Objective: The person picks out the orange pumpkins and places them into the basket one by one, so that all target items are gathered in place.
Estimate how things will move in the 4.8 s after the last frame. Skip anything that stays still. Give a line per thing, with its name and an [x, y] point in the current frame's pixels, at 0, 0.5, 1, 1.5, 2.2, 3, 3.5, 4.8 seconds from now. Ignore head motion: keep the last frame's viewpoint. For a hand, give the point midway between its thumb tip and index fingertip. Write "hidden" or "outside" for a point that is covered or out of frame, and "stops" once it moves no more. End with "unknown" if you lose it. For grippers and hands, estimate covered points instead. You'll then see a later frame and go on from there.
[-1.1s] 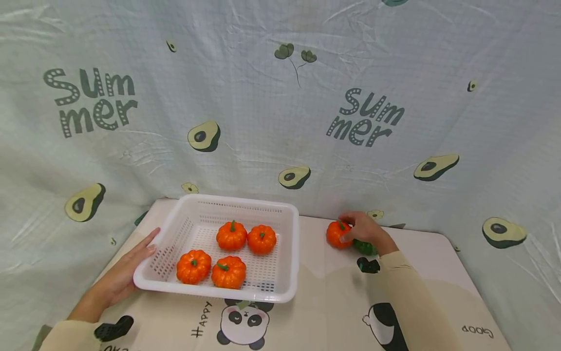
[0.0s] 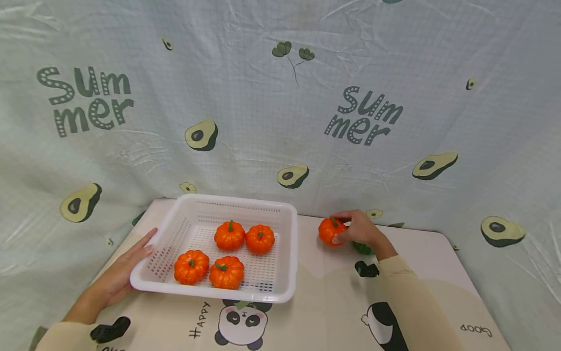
orange pumpkin: [332, 232] [329, 234] [327, 237] [324, 240] [318, 239] [305, 242] [292, 243] [269, 255]
right hand: [328, 229] [324, 231] [322, 234] [320, 236] [313, 235] [299, 238] [286, 240] [262, 253]

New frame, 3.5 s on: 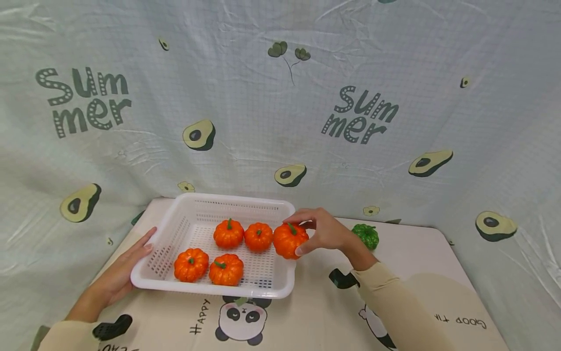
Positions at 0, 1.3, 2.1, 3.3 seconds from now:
orange pumpkin: [290, 241] [267, 253] [263, 263] [259, 271]
right hand: [284, 238] [261, 250] [257, 262] [254, 270]

